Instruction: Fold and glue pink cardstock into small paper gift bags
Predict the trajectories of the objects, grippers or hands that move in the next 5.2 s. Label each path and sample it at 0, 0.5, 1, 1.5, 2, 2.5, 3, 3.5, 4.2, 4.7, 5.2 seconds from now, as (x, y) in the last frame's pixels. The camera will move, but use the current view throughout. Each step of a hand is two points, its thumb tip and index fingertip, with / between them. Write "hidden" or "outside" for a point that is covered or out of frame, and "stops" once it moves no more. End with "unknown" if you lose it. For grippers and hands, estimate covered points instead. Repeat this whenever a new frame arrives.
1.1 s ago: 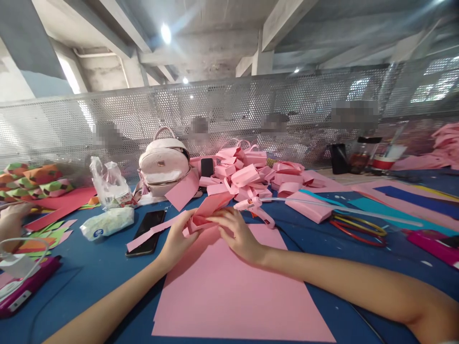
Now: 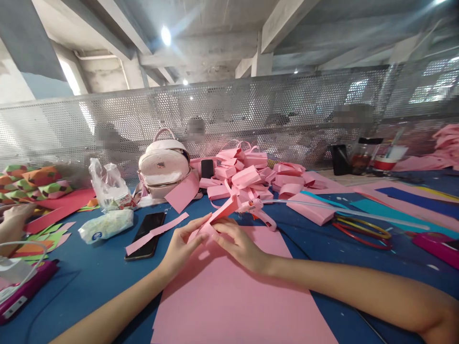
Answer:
partly folded pink paper bag: (217, 217) (217, 219) (217, 218) (213, 217) (217, 234) (222, 243) (222, 240) stops
left hand: (208, 232)/(211, 215) (210, 235)/(215, 215) (208, 235)/(215, 218) (204, 227)/(216, 228) (189, 194)/(206, 197) (201, 228)/(201, 215) (211, 255)/(219, 256) (216, 256)/(222, 255) (215, 263)/(227, 246) stops
right hand: (212, 233)/(207, 238) (209, 235)/(204, 244) (215, 231)/(209, 227) (223, 216)/(213, 212) (225, 211)/(223, 211) (242, 253)/(232, 247) (238, 261)/(232, 240) (239, 248)/(235, 233) (235, 250)/(230, 241) (238, 243)/(236, 243) (228, 243)/(229, 251)

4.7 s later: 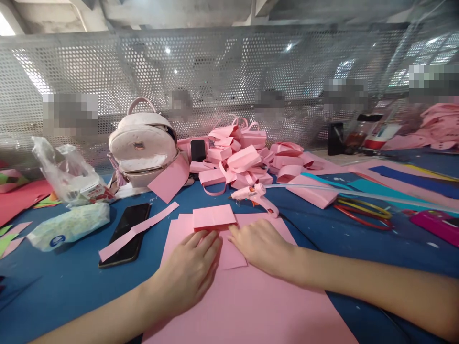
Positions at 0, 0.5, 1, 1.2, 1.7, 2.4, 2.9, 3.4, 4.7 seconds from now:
pink hot glue gun: (255, 195) (255, 195) (255, 195) (255, 195) (255, 195) (255, 195) (255, 195) (255, 195) (227, 230)
left hand: (214, 261)/(225, 242) (215, 265)/(224, 242) (208, 268)/(220, 246) (209, 268)/(221, 246) (211, 270)/(220, 247) (210, 272)/(220, 248) (211, 268)/(220, 251) (194, 249)/(197, 254) (189, 247)/(191, 247)
right hand: (238, 234)/(235, 233) (228, 237)/(228, 245) (224, 237)/(211, 235) (227, 239)/(208, 233) (232, 246)/(210, 234) (245, 246)/(224, 239) (260, 228)/(259, 238) (259, 210)/(253, 204) (225, 239)/(210, 224)

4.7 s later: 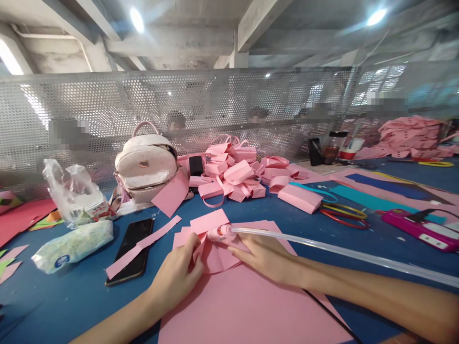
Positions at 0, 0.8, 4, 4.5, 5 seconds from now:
partly folded pink paper bag: (214, 243) (218, 245) (226, 236) (230, 238) (231, 238)
pink hot glue gun: (229, 237) (239, 238) hidden hidden hidden
left hand: (195, 256)/(197, 256) (196, 259)/(197, 256) (219, 252)/(225, 253) (224, 249)/(233, 250) (232, 263)/(238, 257)
right hand: (229, 245)/(214, 233) (241, 248)/(225, 231) unknown

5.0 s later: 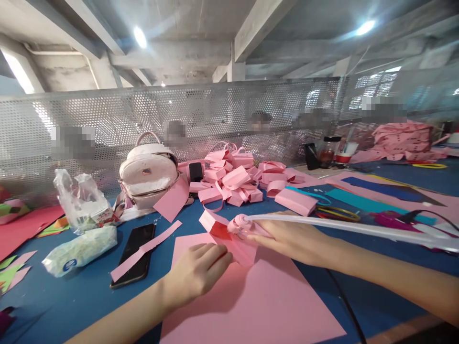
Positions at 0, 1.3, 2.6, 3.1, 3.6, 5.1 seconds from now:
partly folded pink paper bag: (227, 239) (225, 239) (222, 242) (220, 242) (218, 241) (219, 246)
pink hot glue gun: hidden (243, 228) (245, 231) (247, 231) (252, 225) (261, 212)
left hand: (227, 261)/(234, 257) (226, 259)/(234, 256) (224, 266)/(232, 262) (224, 265)/(232, 262) (222, 265)/(229, 262) (218, 278)/(227, 277)

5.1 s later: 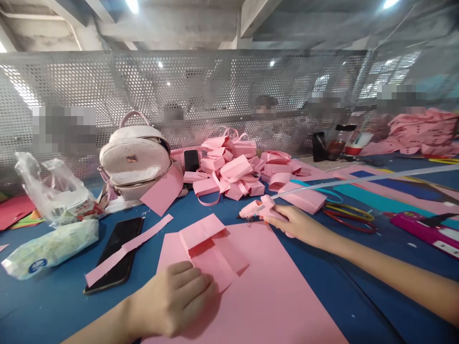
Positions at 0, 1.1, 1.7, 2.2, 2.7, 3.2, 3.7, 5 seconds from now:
partly folded pink paper bag: (212, 251) (212, 243) (212, 245) (211, 243) (211, 240) (210, 239) (212, 239) (216, 236)
pink hot glue gun: (263, 209) (269, 209) (272, 205) stops
left hand: (208, 294)/(220, 291) (216, 284)/(212, 268) (211, 278)/(209, 272) (204, 268)/(212, 267) (214, 275)/(218, 259) (229, 294)/(224, 257) (233, 287)/(227, 254) (212, 265)/(225, 254)
right hand: (262, 215)/(265, 223) (273, 216)/(284, 224) (281, 216)/(279, 208) (258, 256)/(240, 243) (229, 252)/(219, 246) (229, 249)/(218, 245) (234, 242)/(227, 250) (228, 245)/(222, 234)

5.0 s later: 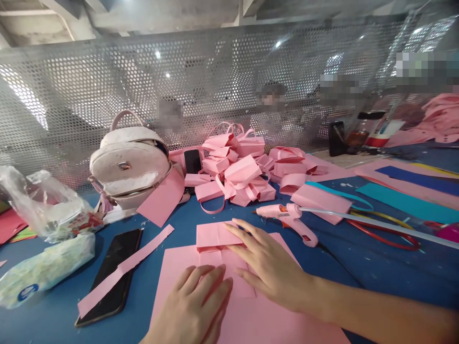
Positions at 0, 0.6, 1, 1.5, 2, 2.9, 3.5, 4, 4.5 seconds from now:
partly folded pink paper bag: (221, 256) (220, 250) (222, 258) (219, 266) stops
left hand: (217, 296)/(231, 281) (214, 302)/(230, 279) (208, 294)/(223, 271) (212, 317)/(227, 296) (219, 317)/(232, 307) stops
right hand: (234, 268)/(228, 252) (246, 253)/(228, 243) (242, 250)/(224, 236) (239, 255)/(228, 253) (240, 272)/(236, 260) (233, 282)/(224, 269) (238, 263)/(239, 270) (240, 269)/(235, 268) (238, 292)/(225, 268)

